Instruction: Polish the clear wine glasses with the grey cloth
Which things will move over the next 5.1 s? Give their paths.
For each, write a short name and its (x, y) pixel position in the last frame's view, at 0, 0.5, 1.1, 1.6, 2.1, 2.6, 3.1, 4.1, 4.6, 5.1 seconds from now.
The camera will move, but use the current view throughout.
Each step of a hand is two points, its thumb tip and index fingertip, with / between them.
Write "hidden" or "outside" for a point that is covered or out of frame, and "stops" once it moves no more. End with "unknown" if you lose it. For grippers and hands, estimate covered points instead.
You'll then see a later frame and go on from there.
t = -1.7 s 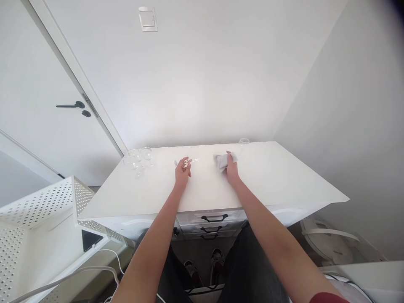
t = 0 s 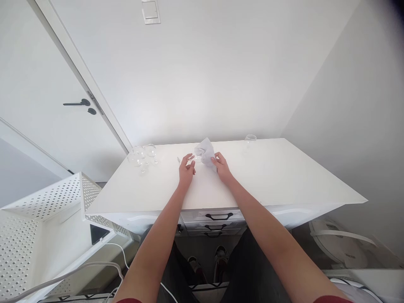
grey cloth: (206, 152) (206, 158) (206, 165) (204, 162) (208, 164) (207, 166) (205, 166) (206, 166) stops
left hand: (196, 161)/(194, 155) (198, 162)/(198, 159) (200, 162)/(198, 162) (198, 162)/(197, 160) (197, 162)/(198, 161) (196, 162)/(197, 162) stops

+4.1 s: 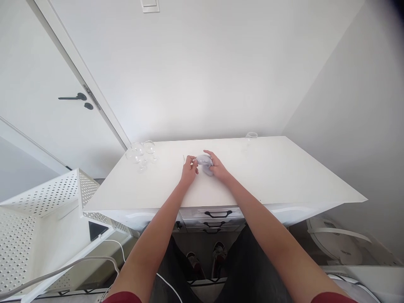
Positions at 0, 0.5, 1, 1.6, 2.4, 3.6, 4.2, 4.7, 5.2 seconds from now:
grey cloth: (206, 163) (207, 161) (207, 160) (215, 158) (216, 157) (210, 155) (209, 156) (207, 161) (214, 162)
clear wine glass: (198, 160) (199, 159) (199, 159) (208, 155) (207, 159) (208, 161) (207, 161) (206, 162) (211, 163)
left hand: (197, 160)/(196, 161) (197, 161)/(196, 161) (198, 160)/(195, 162) (200, 162)/(199, 156) (201, 164)/(201, 168) (203, 167)/(201, 172) (203, 167)/(202, 172) (204, 165)/(201, 171) (206, 167)/(204, 174)
right hand: (210, 170)/(204, 153) (211, 168)/(206, 150) (211, 167)/(207, 152) (212, 157)/(217, 151) (216, 157)/(220, 149) (210, 164)/(214, 151) (213, 155)/(213, 157) (207, 168)/(208, 157) (227, 153)/(215, 151)

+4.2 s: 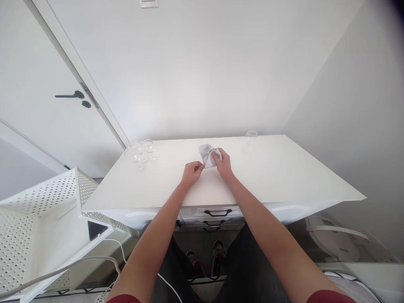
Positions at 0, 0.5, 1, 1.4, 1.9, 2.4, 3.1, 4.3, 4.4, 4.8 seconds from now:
grey cloth: (209, 155) (206, 160) (214, 161) (209, 159) (208, 170) (205, 173) (204, 171) (214, 159) (222, 156) (211, 158)
clear wine glass: (207, 160) (206, 161) (211, 162) (211, 160) (211, 160) (200, 161) (198, 158) (202, 160) (204, 161) (200, 160)
left hand: (203, 166)/(202, 171) (204, 164)/(201, 170) (206, 166)/(204, 172) (208, 166)/(206, 172) (201, 161)/(202, 162) (200, 160)/(203, 155) (200, 159)/(199, 157) (208, 166)/(202, 155) (207, 166)/(200, 156) (206, 165)/(196, 155)
right hand: (212, 154)/(213, 156) (207, 167)/(208, 155) (226, 151)/(214, 149) (208, 164)/(210, 153) (208, 161)/(209, 163) (203, 168)/(200, 165) (200, 166)/(201, 166) (215, 152)/(218, 158) (226, 149)/(226, 156) (213, 152)/(212, 154)

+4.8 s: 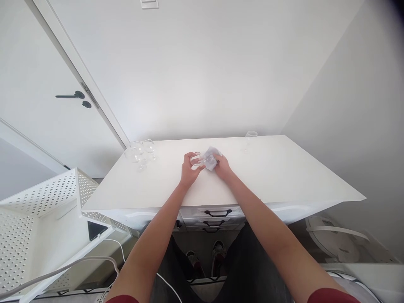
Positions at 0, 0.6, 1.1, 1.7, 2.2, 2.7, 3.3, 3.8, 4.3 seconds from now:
grey cloth: (211, 158) (211, 161) (215, 159) (212, 158) (204, 174) (202, 173) (228, 159) (228, 159) (224, 160)
clear wine glass: (200, 160) (202, 162) (201, 162) (199, 159) (195, 157) (198, 154) (240, 141) stops
left hand: (206, 165)/(196, 155) (209, 169)/(202, 157) (209, 168)/(201, 156) (204, 164)/(196, 152) (200, 160)/(191, 150) (197, 158)/(185, 148) (193, 159)/(190, 156) (192, 159)/(190, 156) (187, 157)/(187, 161)
right hand: (213, 152)/(212, 154) (210, 158)/(210, 157) (211, 157)/(213, 155) (213, 158)/(214, 149) (206, 173)/(195, 168) (205, 173)/(197, 166) (230, 158)/(233, 155) (231, 158)/(233, 155) (227, 161)/(227, 160)

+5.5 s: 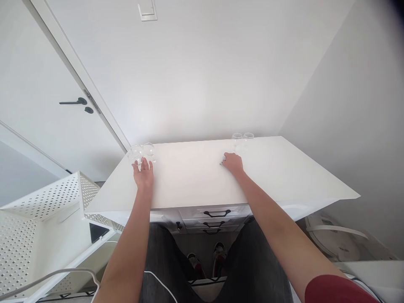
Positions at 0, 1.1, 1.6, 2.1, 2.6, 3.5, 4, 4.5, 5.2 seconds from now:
grey cloth: (223, 160) (203, 156) (199, 159) (195, 160) (194, 163) (196, 163) stops
clear wine glass: (139, 157) (187, 158) stops
left hand: (133, 163)/(137, 161) (190, 162)/(185, 155) (189, 161)/(185, 155) (190, 161)/(187, 156) stops
right hand: (226, 163)/(226, 162) (208, 154)/(205, 154) (204, 156)/(205, 153) (196, 164)/(196, 151) (196, 165)/(193, 152) (200, 165)/(195, 153) (202, 164)/(198, 153) stops

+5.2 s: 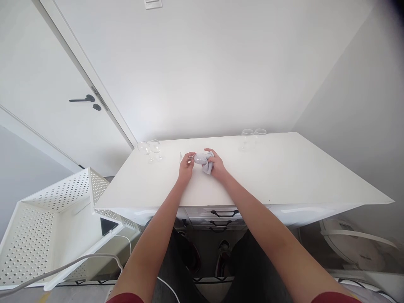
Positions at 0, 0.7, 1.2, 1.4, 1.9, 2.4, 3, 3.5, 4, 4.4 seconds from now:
grey cloth: (205, 162) (208, 158) (217, 155) (217, 155) (217, 152) (209, 155) (208, 153) (209, 151) (209, 158) (205, 158)
clear wine glass: (196, 157) (198, 156) (208, 153) (208, 156) (207, 158) (207, 159) (203, 155) (205, 159) (207, 161) (204, 160)
left hand: (195, 159)/(195, 155) (193, 158)/(193, 155) (187, 156)/(189, 153) (189, 155)/(199, 163) (205, 167)/(203, 174) (205, 166)/(203, 173) (200, 162)/(198, 168) (201, 172)/(200, 174) (205, 169)/(200, 175) (201, 164)/(200, 169)
right hand: (209, 162)/(205, 151) (206, 158)/(207, 149) (216, 149)/(221, 150) (214, 151)/(219, 149) (224, 147)/(225, 144) (216, 148)/(210, 151) (211, 152)/(207, 143) (199, 164)/(196, 163) (213, 153)/(210, 155) (212, 149)/(202, 152)

